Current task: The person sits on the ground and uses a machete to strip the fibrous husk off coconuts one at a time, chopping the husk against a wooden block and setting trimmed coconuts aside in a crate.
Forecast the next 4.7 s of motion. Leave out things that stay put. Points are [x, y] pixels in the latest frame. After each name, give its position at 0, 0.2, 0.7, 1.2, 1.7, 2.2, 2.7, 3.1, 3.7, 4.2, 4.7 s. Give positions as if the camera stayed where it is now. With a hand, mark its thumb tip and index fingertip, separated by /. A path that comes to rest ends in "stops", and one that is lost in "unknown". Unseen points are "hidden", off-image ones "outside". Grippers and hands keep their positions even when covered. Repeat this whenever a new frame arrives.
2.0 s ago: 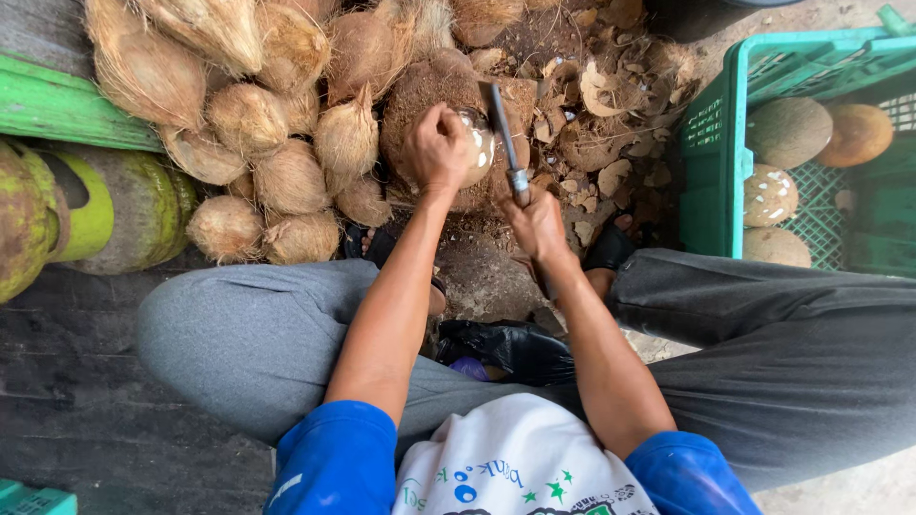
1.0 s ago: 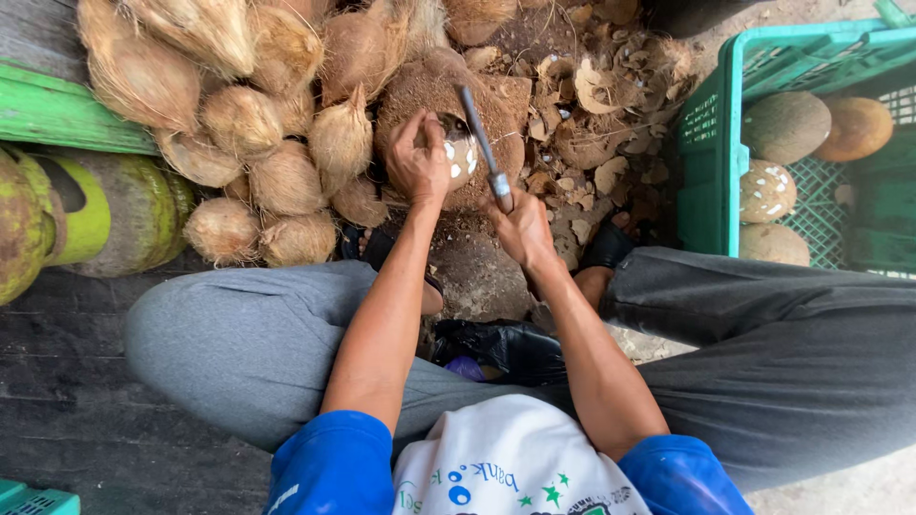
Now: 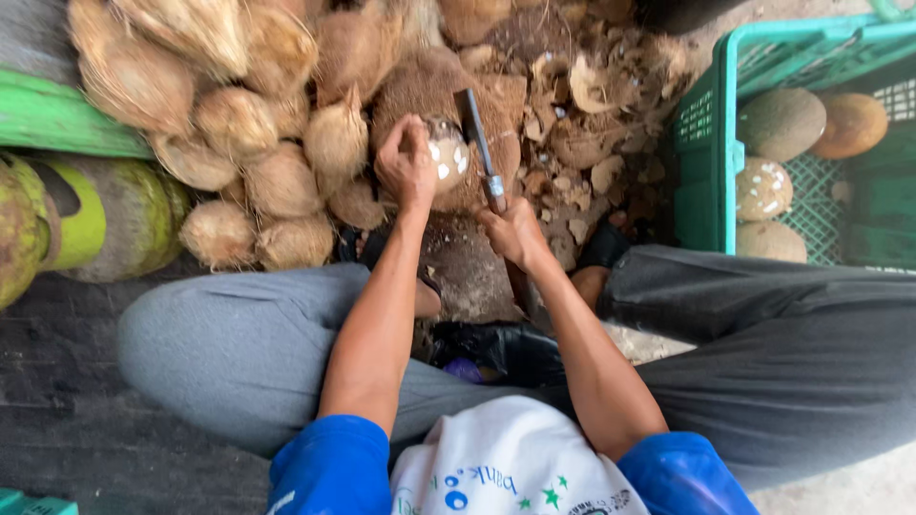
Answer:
machete with wooden handle: [490, 173] [520, 158] [529, 156] [522, 159] [500, 177] [502, 181] [506, 183] [519, 183] [500, 182] [498, 187] [499, 189]
left hand: [416, 121]/[411, 117] [420, 125]/[419, 120] [414, 130]/[412, 127] [409, 128]/[410, 126] [461, 141]/[415, 110] [440, 120]/[423, 127] [447, 127]/[432, 125] [454, 128]/[436, 110] [439, 125]/[422, 120] [434, 128]/[419, 120] [432, 131]/[417, 120]
right hand: [477, 209]/[491, 222] [495, 187]/[504, 210] [499, 190]/[506, 209] [494, 192]/[502, 214] [480, 208]/[496, 223] [484, 208]/[498, 222] [499, 221]/[506, 229] [497, 219]/[512, 225] [481, 209]/[495, 230] stops

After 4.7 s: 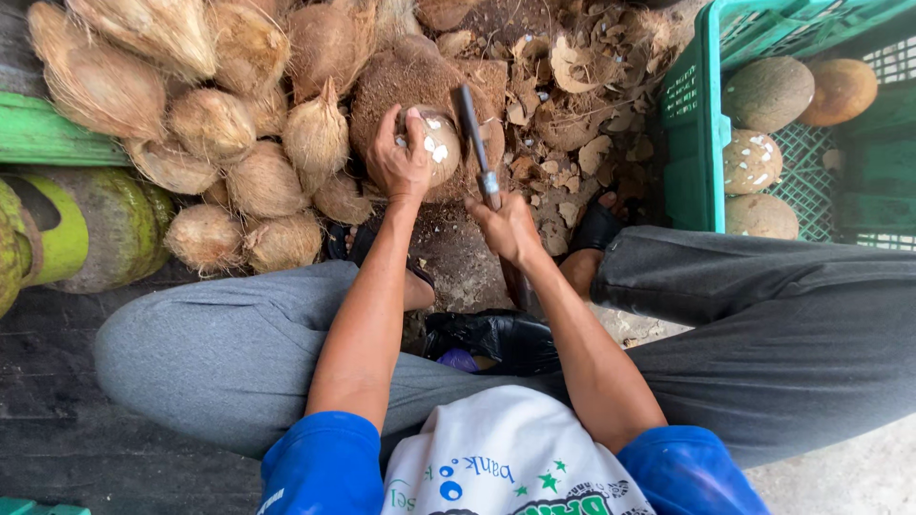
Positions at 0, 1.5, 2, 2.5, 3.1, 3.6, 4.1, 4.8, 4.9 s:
machete with wooden handle: [485, 172] [493, 157] [494, 151] [494, 161] [502, 154] [506, 148] [505, 148] [485, 162] [485, 160]
left hand: [413, 115]/[398, 105] [408, 93]/[412, 111] [412, 95]/[417, 120] [413, 98]/[417, 119] [419, 103]/[417, 114] [411, 103]/[414, 120] [396, 104]/[408, 125] [406, 101]/[409, 106] [407, 98]/[407, 102]
right hand: [471, 199]/[486, 214] [481, 177]/[484, 191] [478, 175]/[486, 189] [475, 180]/[484, 198] [480, 178]/[480, 184] [482, 180]/[492, 204] [479, 179]/[485, 199] [471, 196]/[492, 202] [466, 196]/[485, 202]

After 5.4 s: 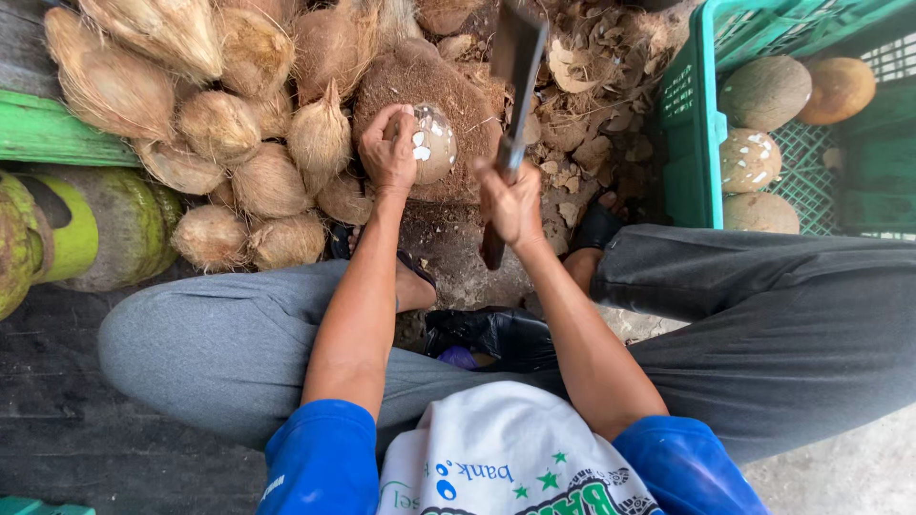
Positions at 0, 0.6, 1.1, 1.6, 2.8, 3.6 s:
partly shelled coconut with white patches: [422, 145] [419, 142] [420, 138] [423, 138] [446, 127] [438, 139]
left hand: [407, 110]/[407, 109] [443, 143]/[399, 111] [425, 112]/[410, 107] [414, 100]/[400, 99] [435, 82]/[411, 111] [437, 97]/[394, 113]
right hand: [481, 165]/[492, 190] [504, 164]/[511, 182] [477, 171]/[498, 195] [483, 172]/[497, 193] [504, 176]/[510, 187] [491, 178]/[499, 193]

